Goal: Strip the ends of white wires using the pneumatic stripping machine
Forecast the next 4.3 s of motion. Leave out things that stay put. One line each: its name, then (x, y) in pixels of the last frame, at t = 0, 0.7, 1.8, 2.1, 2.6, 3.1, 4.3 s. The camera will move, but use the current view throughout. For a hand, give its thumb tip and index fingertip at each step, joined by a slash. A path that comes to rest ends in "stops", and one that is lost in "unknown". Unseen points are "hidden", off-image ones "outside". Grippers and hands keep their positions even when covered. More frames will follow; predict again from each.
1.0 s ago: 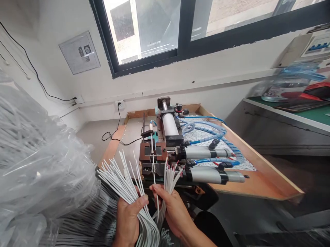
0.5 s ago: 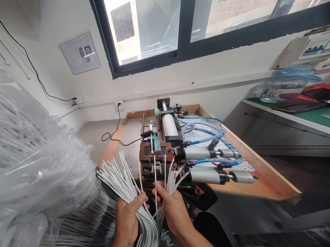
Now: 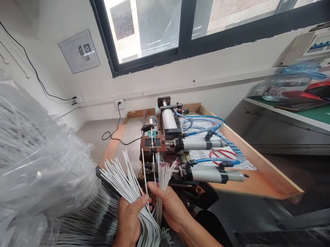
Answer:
bundle of white wires with stripped red tips: (163, 185) (168, 187) (174, 195) (165, 190) (175, 192) (169, 193) (172, 188)
left hand: (148, 194)/(144, 192) (150, 199)/(145, 198) (146, 194)/(142, 192) (152, 199)/(150, 196) (147, 196)/(145, 194) (150, 198)/(148, 192) (146, 193)/(144, 192)
right hand: (151, 182)/(150, 187) (155, 186)/(153, 192) (159, 187)/(158, 192) (152, 190)/(150, 194) (159, 188)/(158, 193) (155, 189)/(154, 194) (158, 184)/(159, 191)

